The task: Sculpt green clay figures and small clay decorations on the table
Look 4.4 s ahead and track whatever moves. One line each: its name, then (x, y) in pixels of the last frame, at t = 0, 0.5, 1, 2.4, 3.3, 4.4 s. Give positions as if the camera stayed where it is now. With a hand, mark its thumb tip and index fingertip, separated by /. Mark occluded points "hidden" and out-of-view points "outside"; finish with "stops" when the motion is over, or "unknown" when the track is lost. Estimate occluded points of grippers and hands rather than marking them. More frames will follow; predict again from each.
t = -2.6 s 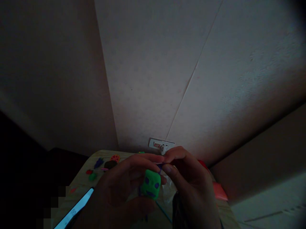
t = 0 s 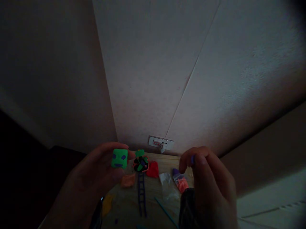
green clay head with purple face: (120, 158) (130, 163) (127, 162) (148, 174) hidden outside
small purple clay piece: (193, 160) (185, 155) (183, 159) (178, 157) hidden hidden
left hand: (131, 157)/(125, 151) (141, 168)/(135, 157) (138, 167)/(137, 155) (151, 189)/(153, 167) outside/(79, 211) (145, 225)/(146, 211)
right hand: (196, 152)/(186, 172) (183, 154)/(177, 166) (180, 157)/(175, 167) (176, 157)/(176, 155) outside outside

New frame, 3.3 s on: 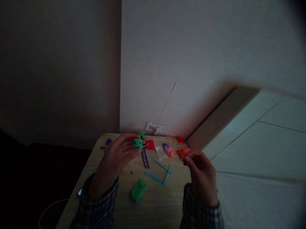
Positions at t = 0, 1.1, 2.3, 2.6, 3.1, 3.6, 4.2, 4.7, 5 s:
green clay head with purple face: (138, 144) (155, 169) (158, 173) (158, 171) (157, 175) stops
plastic bag of orange clay: (135, 152) (135, 152) (135, 152) (135, 152) (136, 153) (136, 154) (153, 162) stops
left hand: (142, 151)/(139, 141) (152, 169)/(152, 163) (154, 172)/(156, 168) (153, 171)/(156, 167) (143, 161)/(144, 154) (137, 156)/(138, 151) (151, 162)/(150, 160) stops
right hand: (184, 156)/(186, 157) (167, 170)/(165, 173) (163, 172)/(162, 171) (162, 173)/(160, 172) (161, 174)/(160, 172) (163, 172)/(161, 171) (162, 165)/(158, 166) (158, 164)/(156, 165) (159, 164)/(156, 167)

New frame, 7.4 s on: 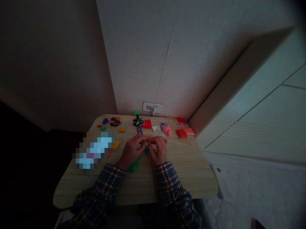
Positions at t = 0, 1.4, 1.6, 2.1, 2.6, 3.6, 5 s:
plastic bag of orange clay: (146, 141) (147, 139) (142, 138) (140, 136) (139, 139) (140, 139) (141, 136)
left hand: (145, 142)/(150, 140) (143, 144)/(151, 136) (143, 140)/(146, 136) (139, 137)/(139, 138) (141, 139)/(142, 139) (142, 139)/(142, 140) (140, 138)/(140, 135)
right hand: (149, 142)/(147, 143) (150, 141)/(146, 143) (155, 139)/(151, 143) (157, 140)/(158, 143) (164, 138)/(163, 138) (159, 139)/(159, 140) (159, 137)/(161, 139)

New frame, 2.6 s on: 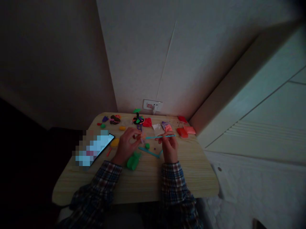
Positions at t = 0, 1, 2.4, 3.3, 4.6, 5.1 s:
plastic bag of orange clay: (139, 137) (140, 137) (140, 135) hidden (123, 134) (123, 134)
thin teal sculpting tool: (160, 136) (157, 138) (158, 135) (157, 135) (154, 140) (154, 140)
tiny orange clay piece: hidden hidden hidden (141, 134) (143, 138) (145, 140)
left hand: (140, 137)/(141, 137) (142, 137)/(142, 138) (140, 136)/(140, 133) (139, 133)/(141, 134) (144, 136)/(143, 139) (147, 142)/(146, 135)
right hand: (164, 136)/(164, 137) (159, 137)/(160, 138) (160, 135)/(161, 138) (159, 135)/(159, 137) (156, 137)/(157, 138) (146, 143)/(145, 141)

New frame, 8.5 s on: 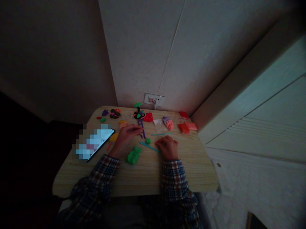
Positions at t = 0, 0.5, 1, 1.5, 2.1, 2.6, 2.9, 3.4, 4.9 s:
small purple clay piece: (156, 144) (151, 138) (150, 138) (149, 139) (148, 137) (148, 136) (147, 136) (147, 132) (154, 137)
left hand: (144, 130)/(142, 130) (148, 138)/(149, 137) (150, 141)/(150, 141) (149, 141)/(148, 142) (149, 139)/(148, 139) (147, 136)/(147, 137) (147, 136)/(147, 137) (147, 132)/(147, 133) (154, 139)/(155, 138)
right hand: (157, 143)/(157, 144) (153, 137)/(152, 139) (152, 138)/(150, 139) (151, 139)/(150, 140) (155, 138)/(154, 138) (160, 138)/(158, 141) (161, 139)/(159, 141) (159, 139)/(157, 142) (157, 136)/(156, 139)

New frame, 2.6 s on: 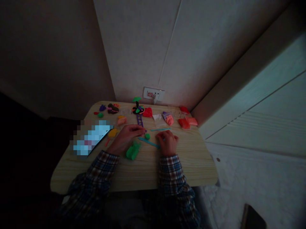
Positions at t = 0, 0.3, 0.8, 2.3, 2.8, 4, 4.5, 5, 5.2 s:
small purple clay piece: (146, 131) (146, 131) (145, 127) (153, 132) hidden hidden hidden hidden hidden
left hand: (145, 132)/(145, 132) (145, 131)/(145, 132) (146, 128)/(145, 128) (153, 134)/(154, 134) (151, 132)/(150, 132) (150, 130)/(149, 130) (150, 130)/(151, 131) (153, 137)/(153, 135) (153, 137)/(154, 134)

